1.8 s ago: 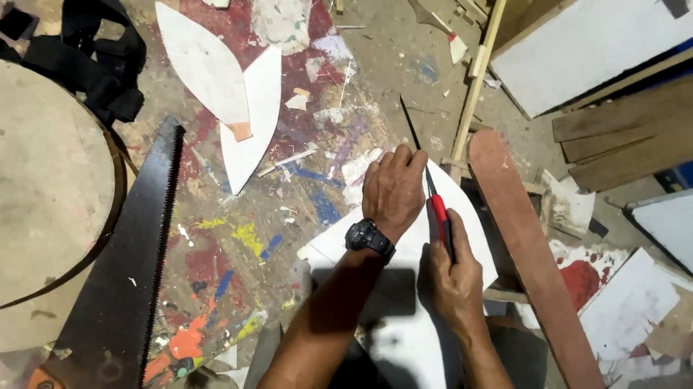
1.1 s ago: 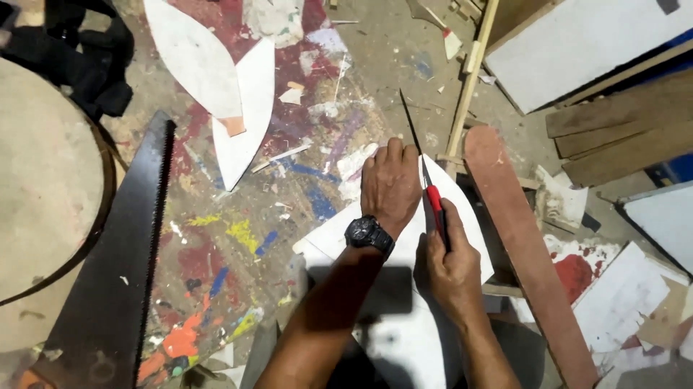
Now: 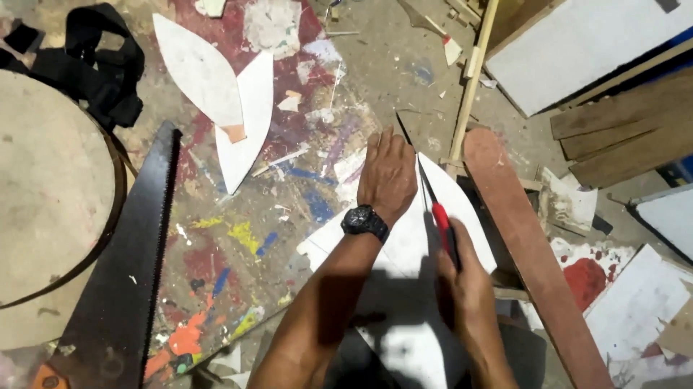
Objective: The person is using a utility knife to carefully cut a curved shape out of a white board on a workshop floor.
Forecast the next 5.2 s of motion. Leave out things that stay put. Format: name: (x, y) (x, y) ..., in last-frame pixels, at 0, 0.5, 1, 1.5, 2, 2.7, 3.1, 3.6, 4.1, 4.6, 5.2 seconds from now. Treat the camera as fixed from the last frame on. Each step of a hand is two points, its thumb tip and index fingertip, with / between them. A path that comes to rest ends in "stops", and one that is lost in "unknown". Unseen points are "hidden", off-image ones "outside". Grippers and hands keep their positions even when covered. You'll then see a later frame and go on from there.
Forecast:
red-handled narrow saw knife: (439, 212) (431, 212) (448, 259) (445, 248) (436, 212) (445, 229) (446, 236) (463, 282) (447, 243) (437, 218) (446, 218)
left hand: (400, 163)/(407, 156) (399, 167)/(410, 161) (396, 165)/(407, 158) (402, 160)/(410, 140) (402, 163)/(408, 160) (402, 166)/(410, 156) (407, 165)/(412, 155) (402, 164)/(411, 163) (400, 166)/(410, 158) stops
right hand: (443, 251)/(453, 216) (434, 248)/(440, 217) (454, 302)/(462, 265) (448, 294)/(460, 255) (438, 250)/(450, 214) (450, 268)/(459, 232) (450, 276)/(460, 240) (470, 332)/(478, 292) (451, 286)/(460, 249) (439, 255)/(446, 221) (450, 252)/(462, 222)

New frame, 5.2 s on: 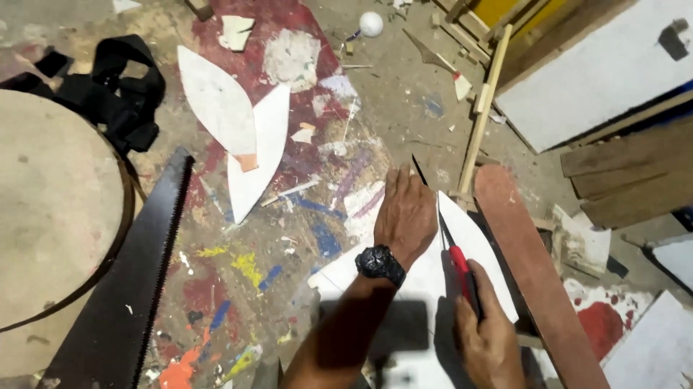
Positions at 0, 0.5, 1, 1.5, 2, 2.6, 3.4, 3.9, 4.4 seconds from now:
red-handled narrow saw knife: (457, 255) (477, 317) (468, 314) (452, 254) (451, 258) (459, 283) (450, 250) (472, 298) (454, 263)
right hand: (462, 293)/(474, 260) (482, 388)/(493, 336) (474, 371)/(484, 328) (454, 295)/(465, 256) (457, 302)/(457, 262) (464, 332)/(469, 287) (451, 302)/(461, 252) (481, 347)/(487, 306) (460, 328)/(465, 264)

